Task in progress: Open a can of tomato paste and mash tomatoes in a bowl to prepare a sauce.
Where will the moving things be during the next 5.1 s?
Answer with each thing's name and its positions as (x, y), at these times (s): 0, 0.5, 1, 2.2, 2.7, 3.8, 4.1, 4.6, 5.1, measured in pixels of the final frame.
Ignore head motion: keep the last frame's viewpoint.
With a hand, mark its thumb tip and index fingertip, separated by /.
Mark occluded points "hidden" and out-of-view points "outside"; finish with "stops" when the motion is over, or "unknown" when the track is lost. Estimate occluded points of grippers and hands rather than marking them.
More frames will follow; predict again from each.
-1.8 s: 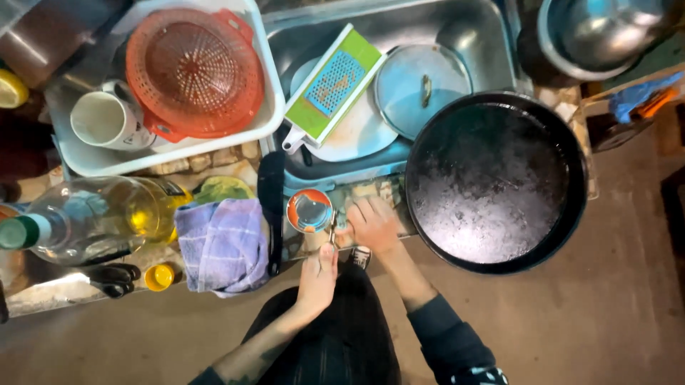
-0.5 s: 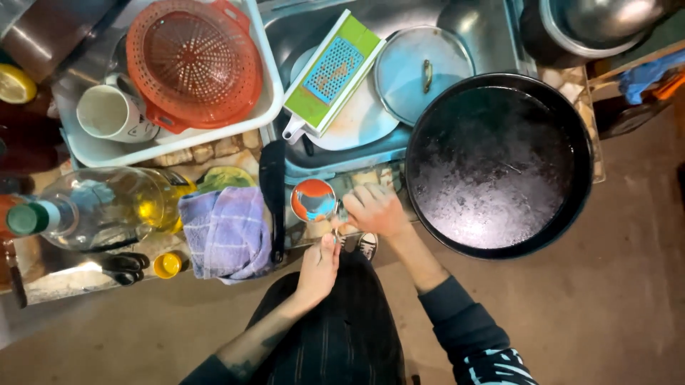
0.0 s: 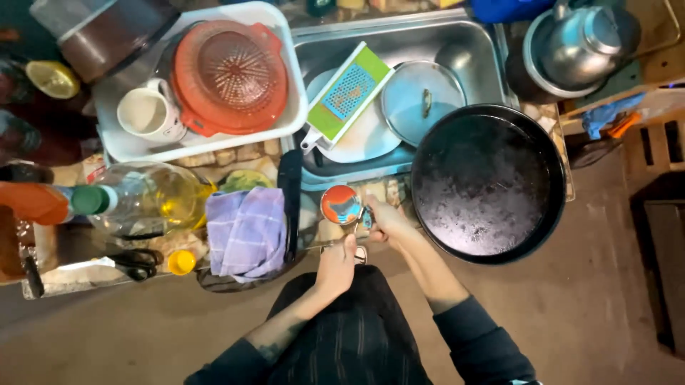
metal can opener: (360, 222) (358, 226) (351, 229) (359, 242) (345, 281) (116, 231) (126, 240) (140, 254) (140, 254)
left hand: (349, 236)/(353, 249) (345, 237)/(348, 253) (342, 235)/(343, 258) (359, 258)/(346, 251) (355, 299)/(343, 295) (129, 246)/(115, 250) (135, 237)/(123, 234) (222, 266)/(218, 265) (320, 245)/(322, 225)
right hand: (370, 193)/(366, 215) (358, 230)/(375, 198) (355, 210)/(362, 215) (364, 240)/(358, 238) (378, 262)/(373, 265) (313, 272)/(320, 267) (321, 273)/(330, 268) (346, 249)/(350, 247) (346, 231)/(355, 202)

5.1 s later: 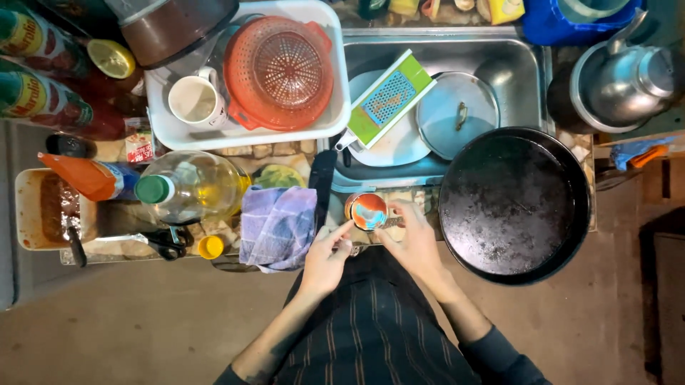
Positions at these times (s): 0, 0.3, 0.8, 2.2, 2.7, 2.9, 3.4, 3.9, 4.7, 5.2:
left hand: (350, 242)/(353, 222) (355, 243)/(352, 221) (356, 240)/(352, 225) (364, 224)/(356, 223) (362, 224)/(356, 220) (358, 233)/(358, 219) (359, 238)/(365, 213) (342, 243)/(352, 224) (430, 173)/(421, 122) (489, 195)/(492, 165)
right hand: (378, 232)/(390, 204) (375, 235)/(387, 203) (372, 241)/(384, 201) (367, 234)/(374, 195) (367, 232)/(361, 189) (368, 232)/(359, 186) (369, 233)/(358, 183) (380, 228)/(364, 189) (434, 291)/(441, 264) (500, 335)/(503, 315)

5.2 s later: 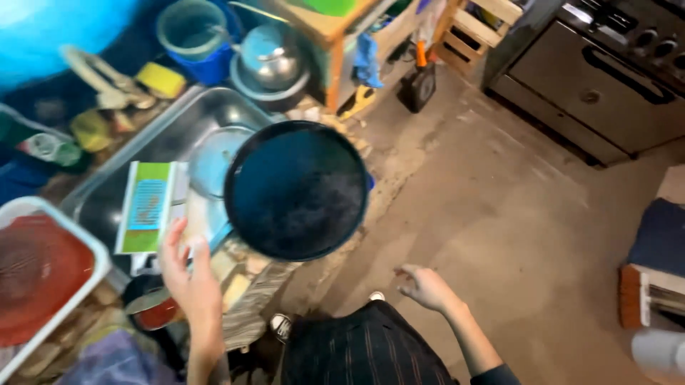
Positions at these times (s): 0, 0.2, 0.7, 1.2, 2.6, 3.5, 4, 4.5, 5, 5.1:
small orange tomato can: (153, 308) (153, 308) (153, 308) (153, 308) (153, 308) (153, 308) (153, 308) (157, 325) (150, 319) (151, 319)
white shallow bowl: hidden hidden hidden hidden (428, 25) (364, 338) outside outside (232, 382) (247, 354)
left hand: (202, 241)/(185, 220) (238, 228)/(220, 209) (349, 146)/(332, 131) (372, 213)/(356, 212) (415, 189)/(396, 187) outside outside outside outside outside
right hand: (399, 292)/(395, 272) (425, 249)/(421, 237) (444, 72)/(438, 73) outside (467, 10)/outside (366, 297)/(362, 298) (219, 317)/(204, 272) (172, 337)/(147, 305) (171, 337)/(144, 292) (196, 308)/(187, 271)

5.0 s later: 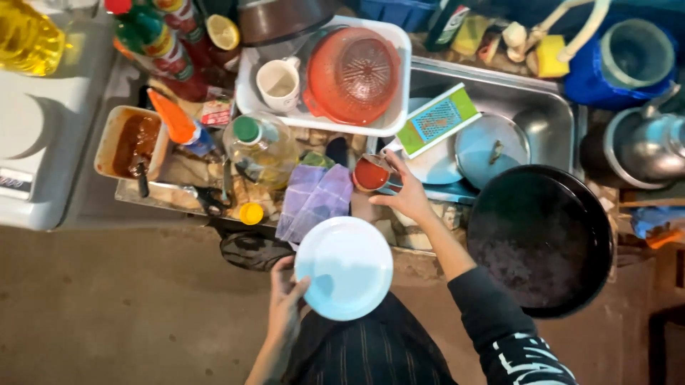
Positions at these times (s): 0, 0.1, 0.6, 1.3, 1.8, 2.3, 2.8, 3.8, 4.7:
white shallow bowl: (344, 267) (366, 263) (402, 229) (414, 221) (397, 222) stops
left hand: (308, 276)/(291, 256) (332, 271)/(318, 253) (383, 242)/(366, 229) (417, 248)/(405, 219) (484, 250)/(483, 216) outside outside outside outside
right hand: (373, 201)/(388, 154) (393, 201)/(408, 171) (441, 215)/(436, 198) (457, 206)/(460, 190) (544, 280)/(552, 265) outside outside outside outside

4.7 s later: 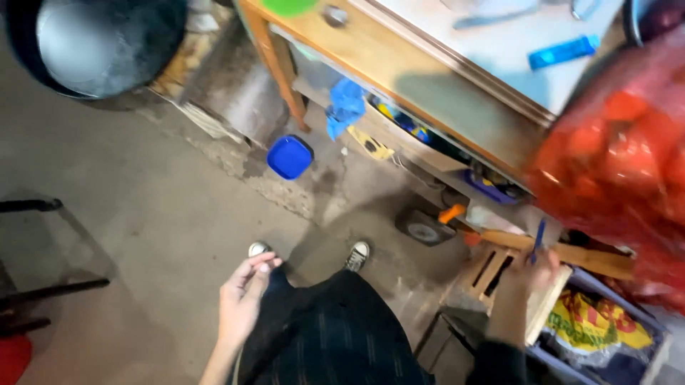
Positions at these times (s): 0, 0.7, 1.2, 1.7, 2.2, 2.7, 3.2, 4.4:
blue-handled knife: (537, 240) (178, 126) outside outside outside outside outside outside
left hand: (263, 267)/(272, 257) outside outside outside outside outside outside outside
right hand: (550, 258)/(552, 259) (181, 135)/(183, 128) outside outside outside outside outside outside

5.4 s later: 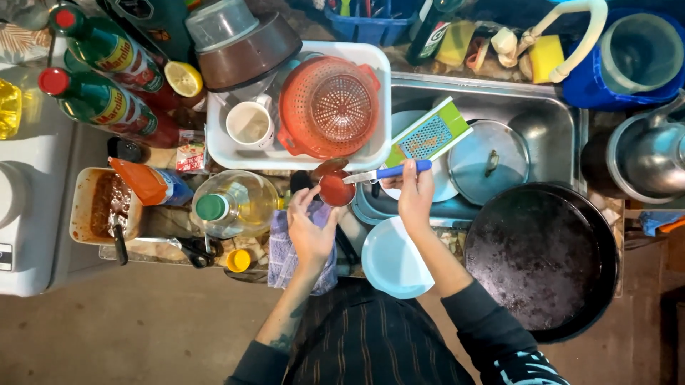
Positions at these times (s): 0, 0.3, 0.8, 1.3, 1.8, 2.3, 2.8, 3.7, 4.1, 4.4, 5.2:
blue-handled knife: (385, 172) (394, 178) (400, 177) (400, 179) (454, 233) (457, 247) (365, 161) (379, 168) (367, 170) (368, 172) (370, 182)
whole peeled red tomato: (335, 189) (335, 187) (341, 184) (344, 182) (401, 230) (399, 245) (383, 245) stops
left hand: (337, 211)/(304, 189) (344, 211)/(306, 188) (347, 215)/(310, 189) (351, 217)/(315, 190) (359, 226)/(334, 201) (350, 230)/(329, 207) (327, 219)/(304, 201) (333, 211)/(306, 194) stops
right hand: (411, 164)/(402, 166) (424, 166)/(412, 172) (433, 166)/(420, 172) (438, 172)/(423, 177) (490, 231)/(475, 234) (483, 245)/(476, 244) (375, 148)/(371, 153) (408, 145)/(399, 155) (382, 158)/(378, 163) (385, 157)/(380, 165) (387, 174)/(382, 176)

